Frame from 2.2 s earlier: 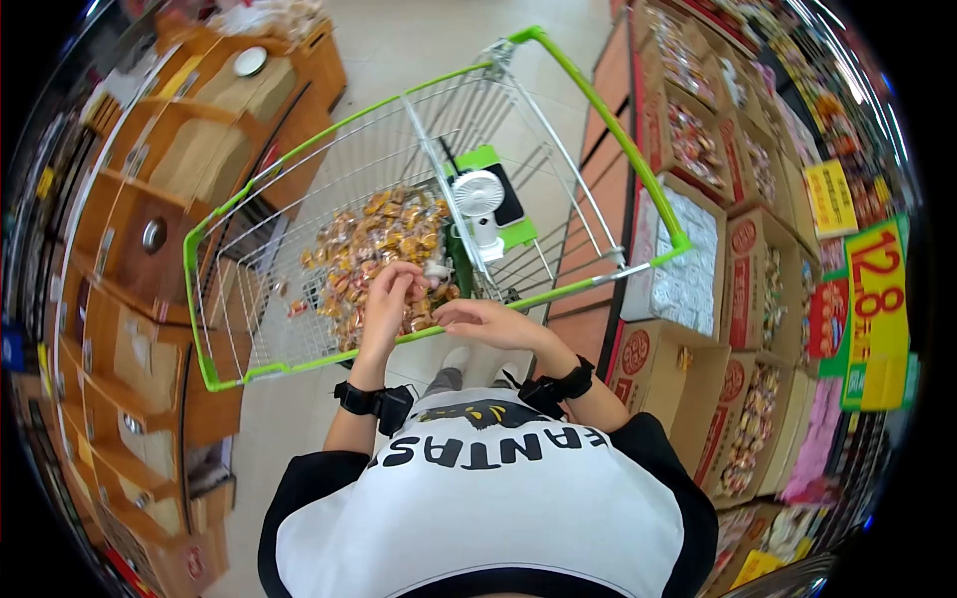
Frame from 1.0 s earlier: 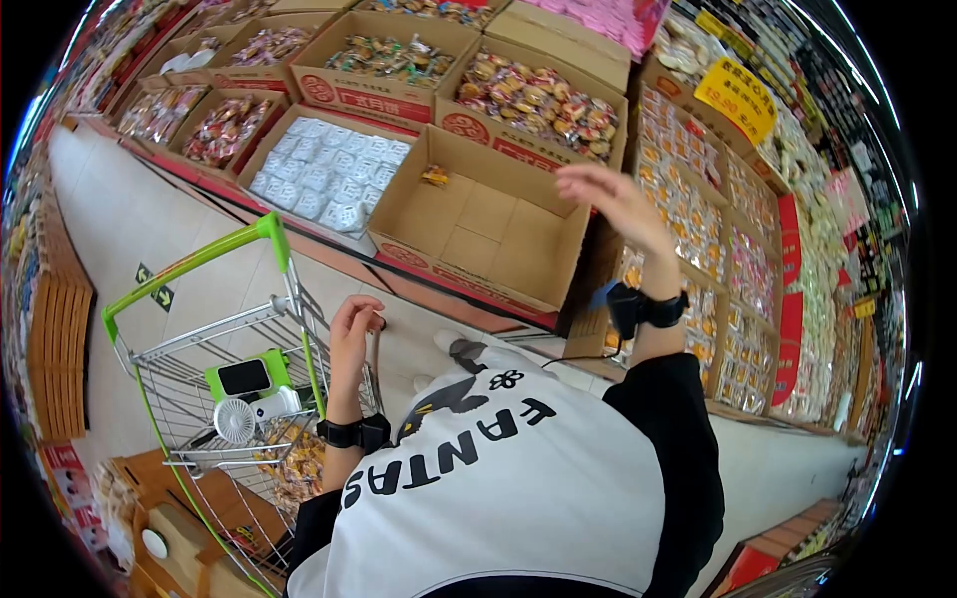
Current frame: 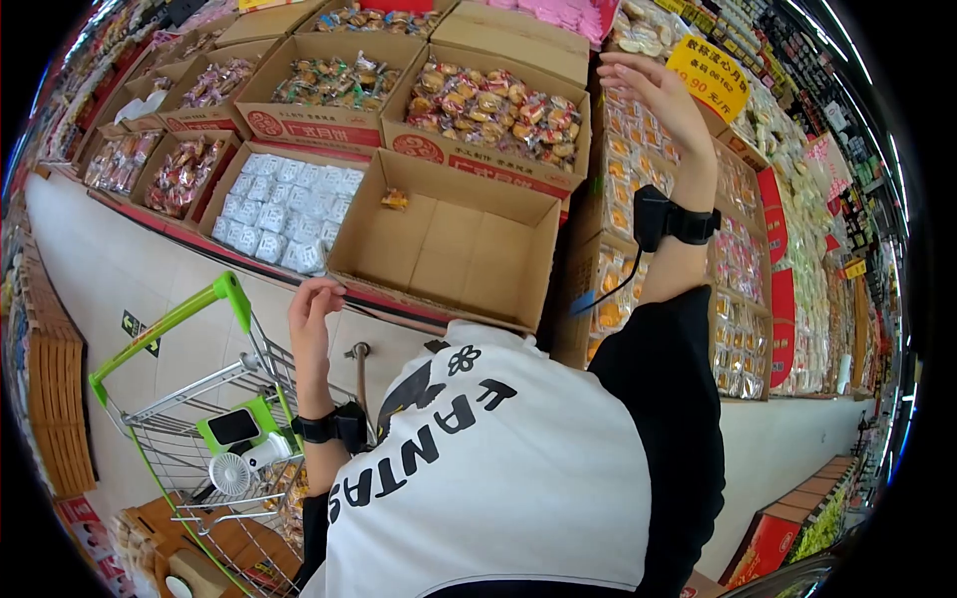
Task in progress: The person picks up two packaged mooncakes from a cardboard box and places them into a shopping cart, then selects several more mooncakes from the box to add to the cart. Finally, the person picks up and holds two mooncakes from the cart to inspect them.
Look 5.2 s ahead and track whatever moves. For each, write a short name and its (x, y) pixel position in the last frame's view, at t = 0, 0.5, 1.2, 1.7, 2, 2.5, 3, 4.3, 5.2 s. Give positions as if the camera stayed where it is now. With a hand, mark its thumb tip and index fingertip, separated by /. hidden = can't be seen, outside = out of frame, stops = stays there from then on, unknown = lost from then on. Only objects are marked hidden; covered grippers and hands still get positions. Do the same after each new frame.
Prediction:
mooncake in clear and red wrapper: hidden hidden hidden hidden (550, 132) (527, 112) (475, 140) (457, 182) (448, 181)
left hand: (325, 285)/(335, 282) (382, 174)/(394, 174) (448, 140)/(457, 144) (469, 155)/(475, 160) (473, 161)/(481, 166) (481, 164)/(494, 181) (454, 132)/(478, 142) (456, 169)/(459, 163) (442, 169)/(445, 163)
right hand: (621, 65)/(605, 54) (589, 91)/(583, 91) (563, 130)/(563, 125) (557, 140)/(557, 136) (558, 135)/(557, 133) (544, 102)/(542, 103) (506, 148)/(509, 149) (511, 117)/(508, 115) (547, 120)/(555, 108)

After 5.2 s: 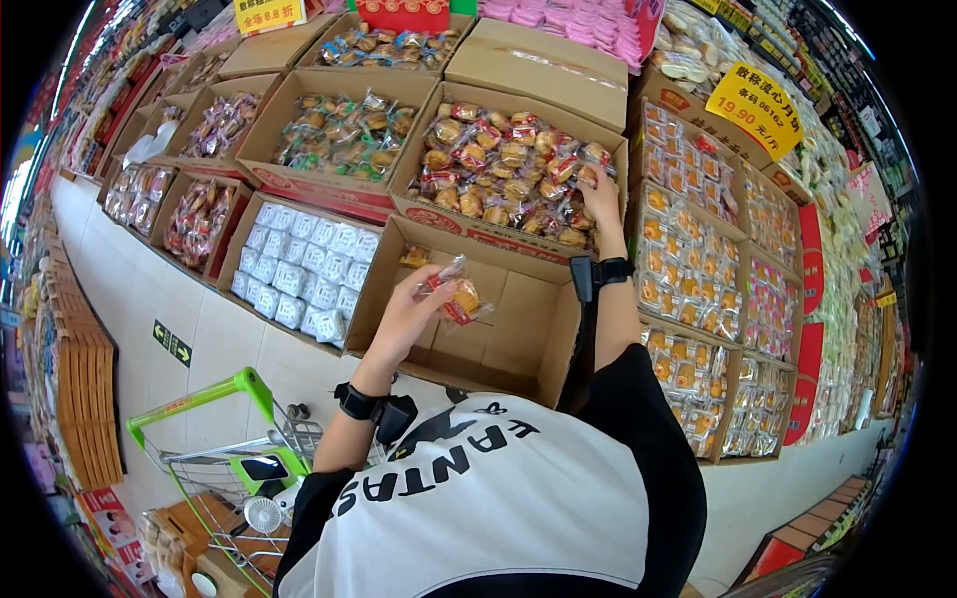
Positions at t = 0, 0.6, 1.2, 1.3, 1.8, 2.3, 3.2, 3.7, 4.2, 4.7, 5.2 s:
mooncake in clear and red wrapper: (458, 295) (453, 295) (411, 273) (400, 273) (399, 271) (403, 274) (404, 300) (381, 340) (336, 422) (305, 497) (315, 575)
mooncake in clear and red wrapper: (588, 176) (587, 175) (513, 198) (508, 202) (490, 215) (465, 239) (393, 278) (365, 317) (320, 407) (290, 488) (305, 568)
left hand: (450, 283)/(455, 269) (446, 283)/(450, 268) (389, 265)/(398, 252) (378, 266)/(385, 254) (375, 278)/(376, 260) (385, 285)/(382, 265) (393, 312)/(373, 304) (355, 343)/(346, 352) (312, 425)/(316, 433) (297, 510)/(287, 501) (328, 584)/(304, 576)
right hand: (578, 177)/(588, 160) (585, 169)/(589, 163) (523, 210)/(544, 179) (516, 217)/(536, 181) (489, 235)/(493, 202) (465, 245)/(464, 217) (399, 325)/(396, 259) (376, 363)/(367, 296) (340, 442)/(317, 390) (312, 509)/(282, 472) (324, 583)/(300, 563)

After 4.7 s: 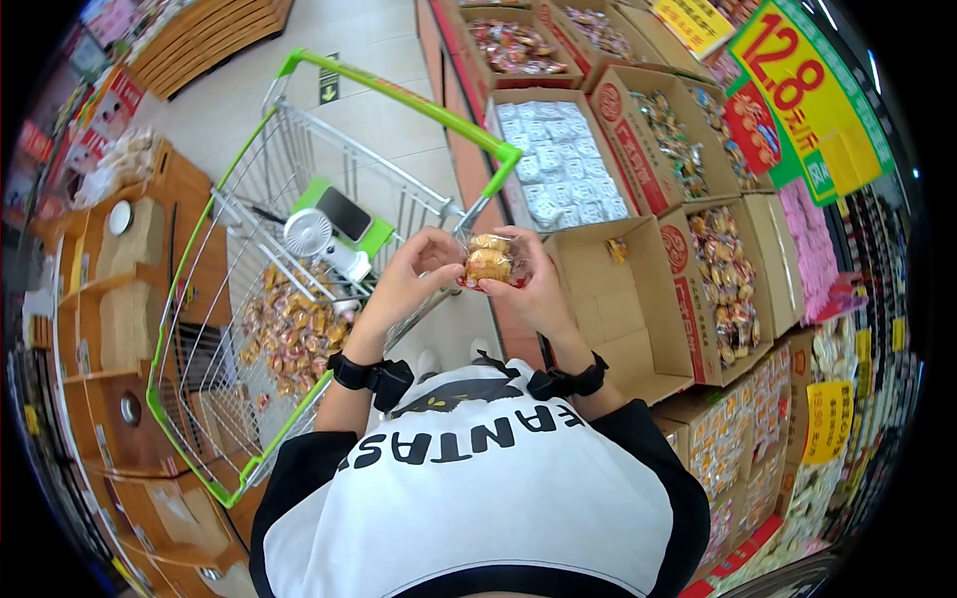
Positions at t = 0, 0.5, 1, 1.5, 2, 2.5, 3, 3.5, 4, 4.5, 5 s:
mooncake in clear and red wrapper: (487, 266) (317, 327) (306, 372) (236, 363) hidden hidden hidden hidden hidden hidden hidden
mooncake in clear and red wrapper: (489, 245) (314, 311) (304, 356) (236, 345) hidden hidden hidden hidden hidden hidden hidden
left hand: (461, 264)/(456, 248) (312, 348)/(295, 315) (287, 384)/(288, 377) (229, 389)/(222, 380) (266, 372)/(268, 367) (352, 327)/(356, 317) (427, 295)/(436, 287) (522, 283)/(530, 284) (565, 278)/(576, 280) (582, 248)/(591, 251) (628, 243)/(636, 244)
right hand: (483, 279)/(498, 230) (319, 343)/(317, 301) (308, 367)/(297, 333) (255, 361)/(238, 318) (321, 373)/(305, 366) (374, 345)/(356, 329) (491, 308)/(478, 284) (634, 340)/(631, 318) (739, 410)/(740, 399) (765, 383)/(767, 373) (765, 341)/(765, 336)

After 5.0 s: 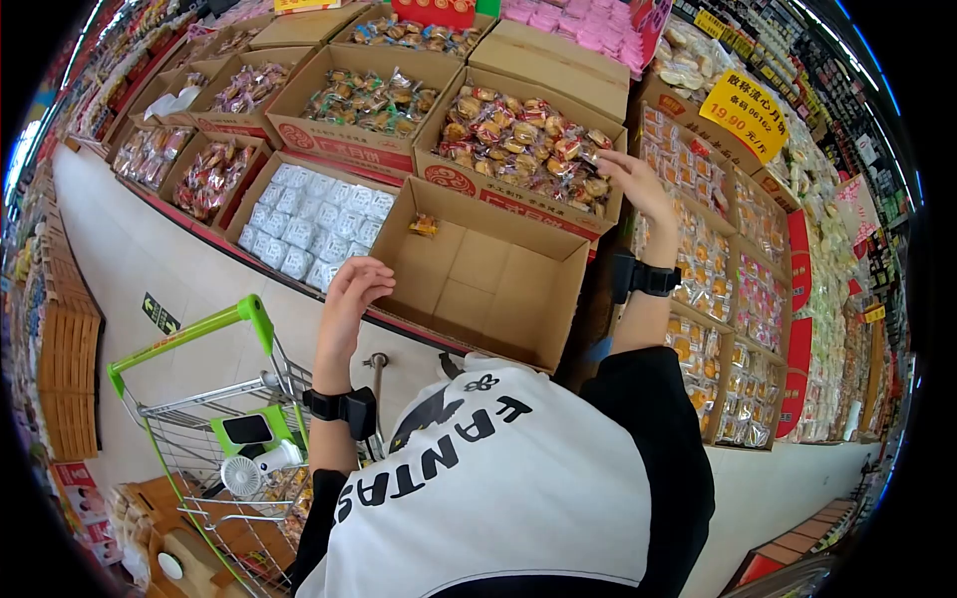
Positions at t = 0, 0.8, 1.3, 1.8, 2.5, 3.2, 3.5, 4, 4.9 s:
mooncake in clear and red wrapper: hidden (542, 193) (542, 189) (526, 159) (455, 227) (446, 231) (449, 230) (450, 230) (438, 229)
left hand: (370, 270)/(379, 260) (414, 236)/(423, 236) (425, 239)/(434, 240) (437, 233)/(449, 236) (430, 224)/(439, 224) (423, 228)/(425, 226) (427, 229)/(429, 226) (429, 229)/(429, 226) (416, 228)/(420, 222)
right hand: (601, 159)/(599, 151) (548, 190)/(537, 184) (546, 181)/(545, 181) (555, 150)/(551, 147) (493, 213)/(489, 216) (517, 178)/(514, 176) (514, 180)/(505, 175) (510, 180)/(505, 177) (531, 155)/(542, 139)

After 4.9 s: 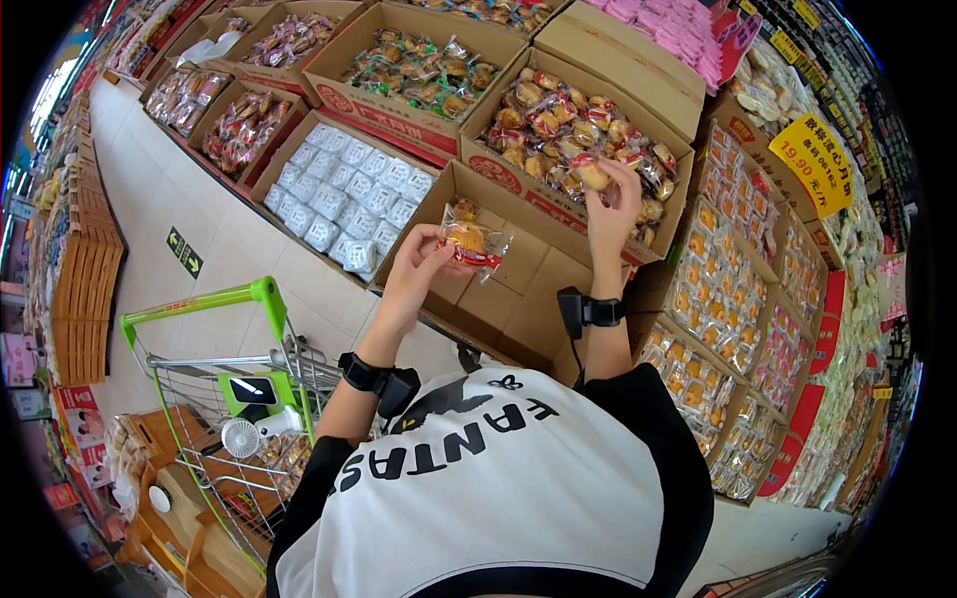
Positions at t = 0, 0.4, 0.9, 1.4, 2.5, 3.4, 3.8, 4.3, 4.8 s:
mooncake in clear and red wrapper: (473, 244) (468, 243) (468, 243) (472, 244) (465, 246) (465, 255) (454, 266) (438, 261) (402, 288)
mooncake in clear and red wrapper: (591, 175) (573, 187) (571, 179) (562, 192) (542, 213) (501, 238) (470, 264) (455, 286) (412, 312)
left hand: (448, 241)/(454, 232) (446, 239)/(449, 232) (446, 238)/(449, 234) (447, 242)/(450, 234) (443, 243)/(447, 239) (446, 253)/(447, 243) (446, 258)/(445, 242) (411, 280)/(412, 258) (418, 337)/(392, 293)
right hand: (590, 173)/(606, 158) (588, 188)/(576, 176) (569, 191)/(577, 160) (547, 192)/(579, 158) (541, 204)/(544, 193) (509, 242)/(509, 210) (482, 277)/(475, 240) (466, 297)/(460, 266) (422, 326)/(413, 282)

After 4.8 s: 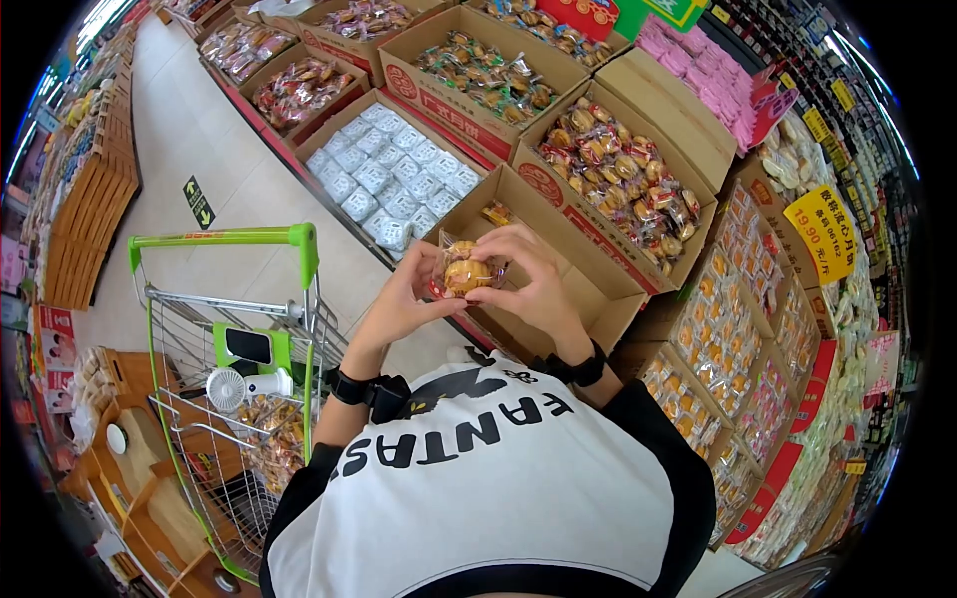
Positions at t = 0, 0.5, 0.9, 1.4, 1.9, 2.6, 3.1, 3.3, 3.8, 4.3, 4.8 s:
mooncake in clear and red wrapper: (462, 253) (393, 316) (307, 376) (257, 468) (242, 489) (294, 508) (264, 518) hidden hidden hidden hidden
mooncake in clear and red wrapper: (467, 277) (392, 336) (318, 400) (277, 490) (259, 504) (303, 516) (275, 521) hidden hidden hidden hidden
left hand: (464, 304)/(449, 257) (394, 356)/(378, 315) (334, 415)/(294, 364) (285, 496)/(234, 468) (279, 517)/(229, 489) (310, 522)/(302, 509) (281, 530)/(285, 520) (268, 540)/(268, 533) (274, 505)/(275, 493) (281, 442)/(286, 430) (311, 390)/(322, 380)
right hand: (473, 291)/(478, 246) (396, 350)/(396, 292) (326, 418)/(297, 353) (295, 467)/(245, 450) (276, 503)/(238, 475) (300, 510)/(293, 494) (279, 515)/(257, 503) (270, 515)/(238, 505) (297, 478)/(283, 476) (316, 435)/(299, 427) (377, 393)/(361, 374)

